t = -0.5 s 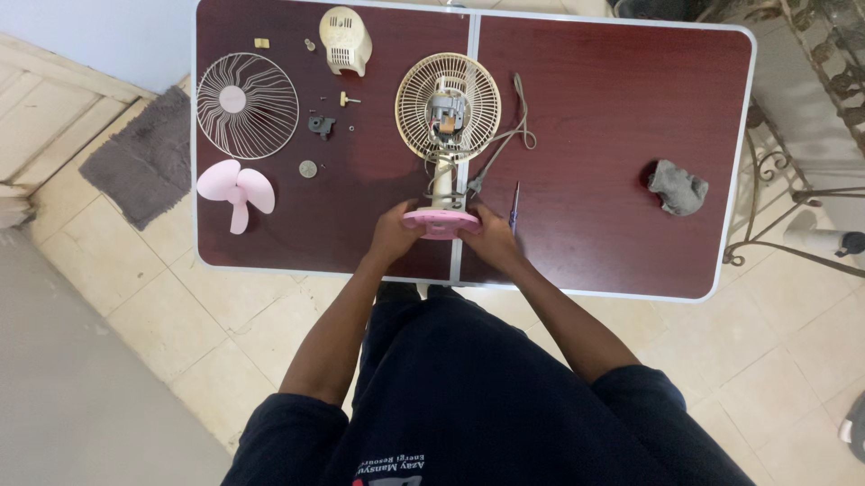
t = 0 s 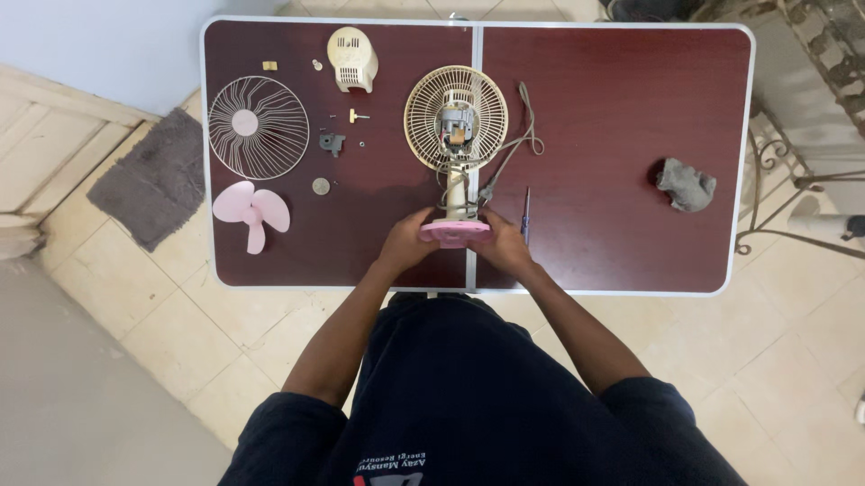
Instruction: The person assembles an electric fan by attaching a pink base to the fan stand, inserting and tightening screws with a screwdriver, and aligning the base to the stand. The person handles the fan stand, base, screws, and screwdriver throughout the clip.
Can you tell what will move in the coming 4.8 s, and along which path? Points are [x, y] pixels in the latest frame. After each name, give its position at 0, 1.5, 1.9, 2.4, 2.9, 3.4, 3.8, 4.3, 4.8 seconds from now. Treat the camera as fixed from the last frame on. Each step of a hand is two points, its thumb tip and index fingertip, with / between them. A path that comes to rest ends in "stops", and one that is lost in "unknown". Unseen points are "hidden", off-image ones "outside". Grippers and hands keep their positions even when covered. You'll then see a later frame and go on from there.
table fan body with pink base: [457, 153] [455, 154] [455, 159] [456, 152] [455, 146] [455, 145] [452, 146] [439, 149] [424, 139]
left hand: [439, 240]/[431, 206] [437, 183]/[435, 173] [440, 163]/[446, 164] [447, 157]/[451, 162] [444, 149]/[447, 153] [430, 171]/[429, 168] [416, 200]/[411, 188] [359, 203]/[355, 191] [302, 141]/[299, 126]
right hand: [469, 245]/[480, 209] [461, 234]/[465, 194] [462, 235]/[466, 201] [466, 223]/[466, 190] [458, 221]/[466, 184] [464, 225]/[480, 197] [476, 200]/[482, 185] [419, 176]/[424, 158] [338, 139]/[339, 127]

